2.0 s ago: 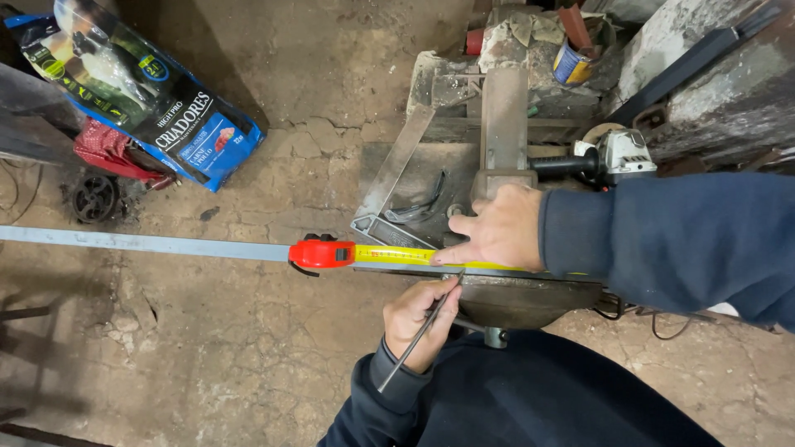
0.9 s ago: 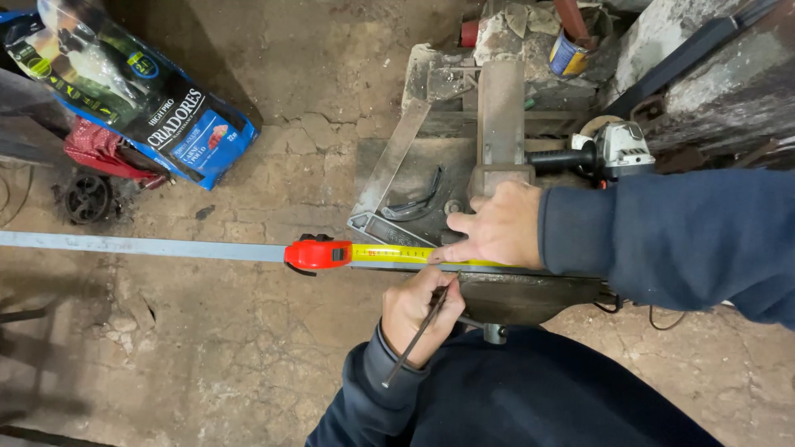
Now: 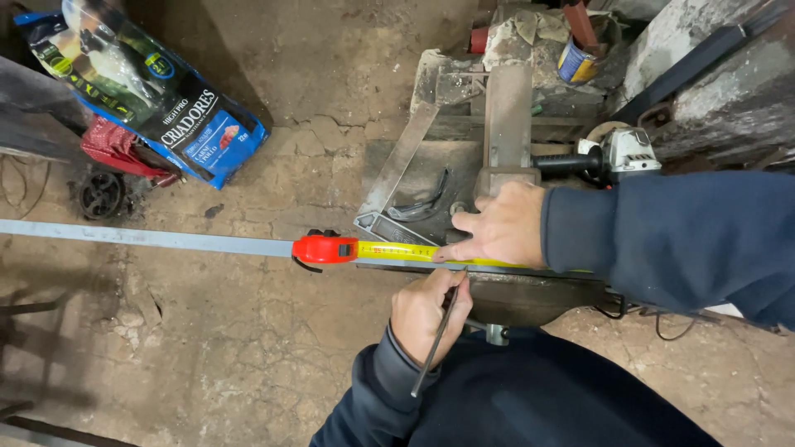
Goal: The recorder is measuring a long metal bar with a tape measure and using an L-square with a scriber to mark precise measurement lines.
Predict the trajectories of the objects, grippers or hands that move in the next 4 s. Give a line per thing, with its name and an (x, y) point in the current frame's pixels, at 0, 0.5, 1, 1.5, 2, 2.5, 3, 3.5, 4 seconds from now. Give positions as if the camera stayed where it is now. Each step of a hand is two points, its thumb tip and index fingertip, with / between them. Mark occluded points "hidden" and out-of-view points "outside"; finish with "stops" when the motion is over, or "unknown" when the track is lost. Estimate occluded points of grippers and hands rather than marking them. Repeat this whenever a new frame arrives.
red tape measure with yellow blade: (325, 250) (325, 249) (327, 244) (342, 250) (309, 249) (254, 252) (242, 247) (242, 245) (257, 247)
thin metal scriber: (440, 333) (439, 329) (384, 350) (334, 272) (297, 267) (244, 272) (231, 263) (235, 262) (254, 266)
left hand: (468, 285)/(461, 281) (468, 285)/(458, 287) (393, 304)/(399, 283) (357, 267)/(348, 240) (314, 259)/(306, 239) (263, 263)/(249, 244) (245, 257)/(234, 240) (252, 257)/(237, 235) (274, 258)/(254, 231)
right hand: (474, 255)/(433, 257) (477, 251)/(431, 257) (482, 248)/(434, 255) (479, 248)/(431, 258) (471, 252)/(427, 260) (459, 256)/(420, 263) (448, 253)/(408, 259) (436, 251)/(395, 257) (433, 253)/(387, 262)

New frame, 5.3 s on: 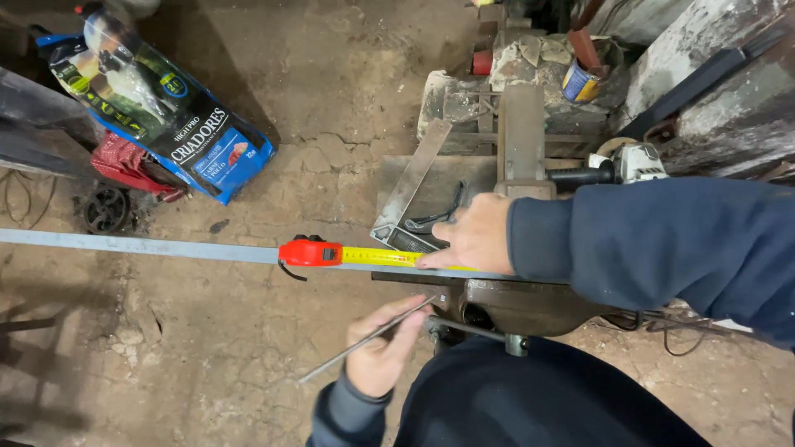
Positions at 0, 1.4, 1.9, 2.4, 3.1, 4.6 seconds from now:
thin metal scriber: (369, 338) (422, 339) (425, 337) (444, 324) (429, 347) (439, 348)
left hand: (418, 319)/(420, 300) (462, 292)/(456, 284) (462, 292)/(457, 284) (463, 299)/(457, 289) (461, 297)/(455, 288) (466, 293)/(459, 282)

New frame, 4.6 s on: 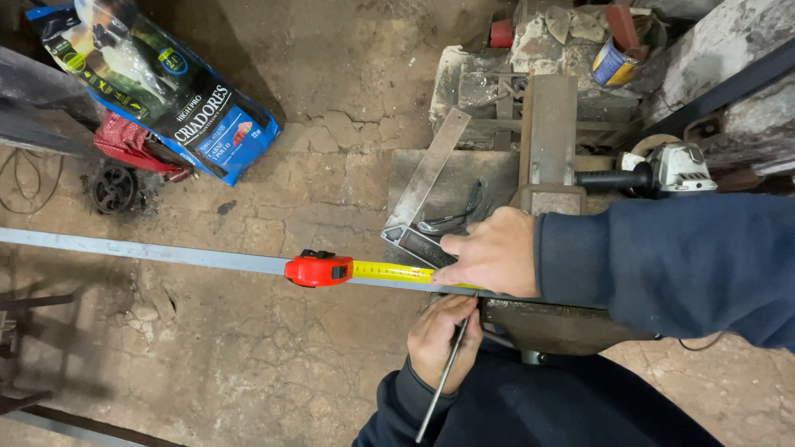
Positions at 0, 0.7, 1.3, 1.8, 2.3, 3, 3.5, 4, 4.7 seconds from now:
red tape measure with yellow blade: (318, 269) (319, 268) (313, 265) (338, 278) (303, 270) (240, 261) (229, 258) (227, 258) (172, 266)
thin metal scriber: (446, 371) (454, 375) (342, 364) (317, 302) (283, 291) (218, 282) (209, 281) (207, 282) (163, 280)
left hand: (476, 312)/(469, 302) (479, 311)/(472, 303) (359, 322)/(349, 309) (347, 293)/(324, 272) (303, 280)/(296, 258) (234, 276)/(231, 245) (222, 274)/(219, 242) (219, 273)/(216, 242) (175, 268)/(169, 243)
right hand: (474, 283)/(432, 281) (473, 282)/(432, 279) (479, 285)/(423, 285) (472, 273)/(424, 273) (490, 288)/(434, 235) (468, 264)/(439, 238) (468, 258)/(439, 234) (463, 254)/(437, 234) (438, 272)/(404, 276)

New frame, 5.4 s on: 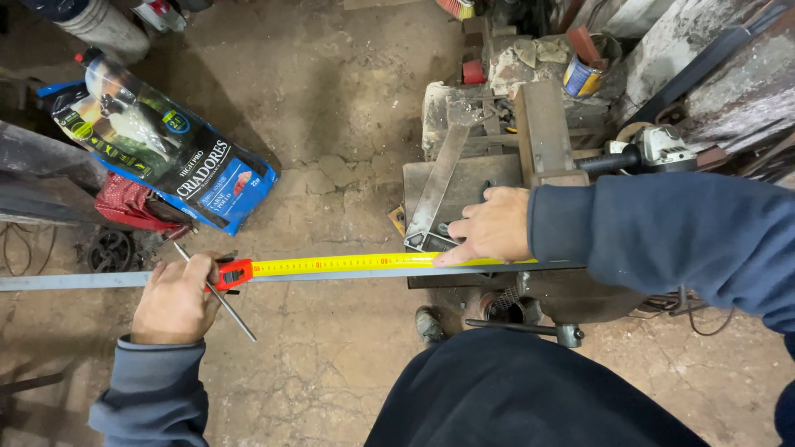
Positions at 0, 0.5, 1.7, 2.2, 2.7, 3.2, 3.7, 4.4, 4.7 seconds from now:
red tape measure with yellow blade: (230, 274) (259, 274) (351, 279) stops
thin metal scriber: (215, 292) (244, 293) (452, 357) (455, 354) (459, 355) (469, 356) (454, 358) (457, 355) (460, 354)
left hand: (218, 293)/(217, 258) (244, 293)/(247, 255) (482, 305)/(476, 296) (485, 300)/(478, 293) stops
right hand: (475, 254)/(437, 270) (468, 257)/(425, 272) (472, 277)/(432, 282) stops

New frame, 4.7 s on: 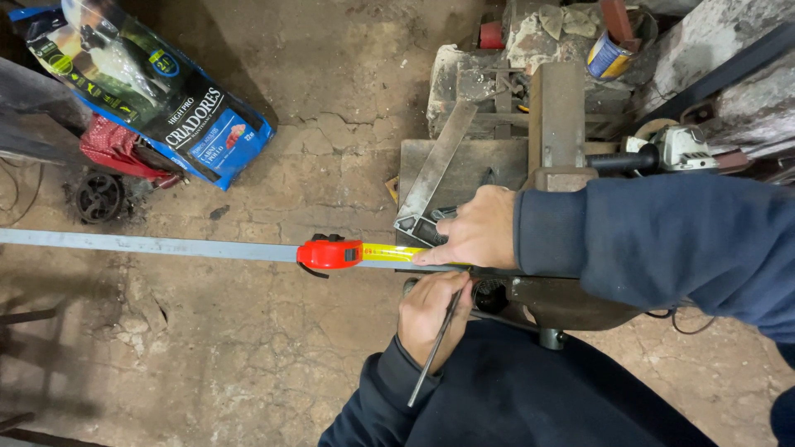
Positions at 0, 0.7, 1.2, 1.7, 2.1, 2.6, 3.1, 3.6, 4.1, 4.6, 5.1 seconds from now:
red tape measure with yellow blade: (329, 253) (303, 285) (315, 302) outside outside (325, 337) (285, 283) (259, 235) (375, 230) (631, 285) (631, 285)
thin metal scriber: (437, 341) (335, 297) (335, 294) (362, 446) (356, 438) (349, 317) (307, 289) (290, 273) (333, 283) (383, 295) (480, 321)
metal L-square with dark handle: (427, 183) (427, 183) (427, 183) (427, 183) (427, 183) (427, 183) (419, 187) (369, 313) (456, 441) (690, 443) (721, 353)
left hand: (470, 287)/(462, 276) (360, 266)/(330, 255) (355, 256)/(333, 255) (391, 393)/(369, 387) (378, 383)/(363, 386) (373, 292)/(361, 292) (334, 274)/(324, 276) (310, 250)/(294, 244) (378, 225)/(389, 218) (407, 277)/(400, 262) (522, 394)/(522, 375)
right hand: (457, 256)/(416, 263) (448, 256)/(409, 265) (498, 280)/(499, 256) (427, 432)/(434, 426) (401, 431)/(402, 411) (364, 335)/(379, 297) (443, 243)/(444, 218) (403, 357)/(406, 324) outside outside (734, 442)/(762, 399)

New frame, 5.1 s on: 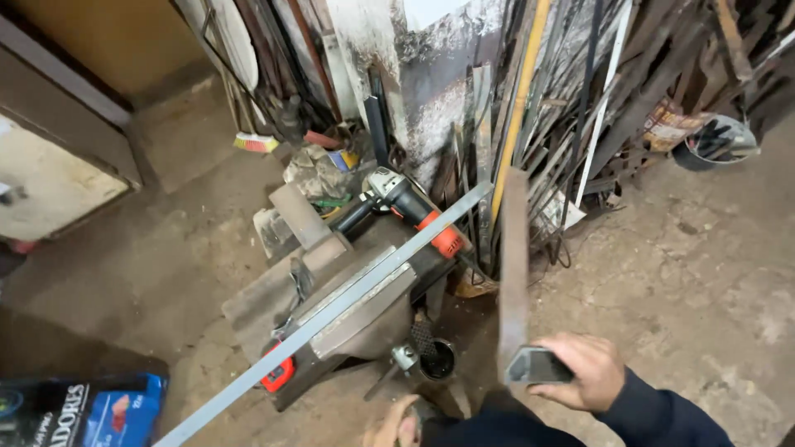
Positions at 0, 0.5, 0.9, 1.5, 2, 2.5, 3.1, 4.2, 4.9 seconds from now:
thin metal scriber: (328, 368) (421, 355) (423, 337) (453, 318) (486, 313) (496, 314) (475, 316) (435, 326) (480, 229)
metal L-square with dark handle: (514, 310) (447, 301) (426, 275) (425, 258) (457, 249) (463, 250) (461, 269) (479, 317) (489, 314)
left hand: (407, 411)/(411, 391) (470, 362)/(481, 364) (467, 338)/(462, 326) (478, 340)/(435, 316) (516, 329)/(469, 306) (526, 328)/(476, 306) (510, 341)/(484, 328) (460, 343)/(455, 333) (482, 246)/(477, 239)
right hand: (531, 391)/(537, 343) (507, 373)/(509, 331) (554, 303)/(544, 297) (554, 286)/(553, 287) (590, 276)/(585, 276) (597, 274)/(596, 275) (609, 301)/(597, 297) (558, 258)/(527, 219) (558, 246)/(547, 188)

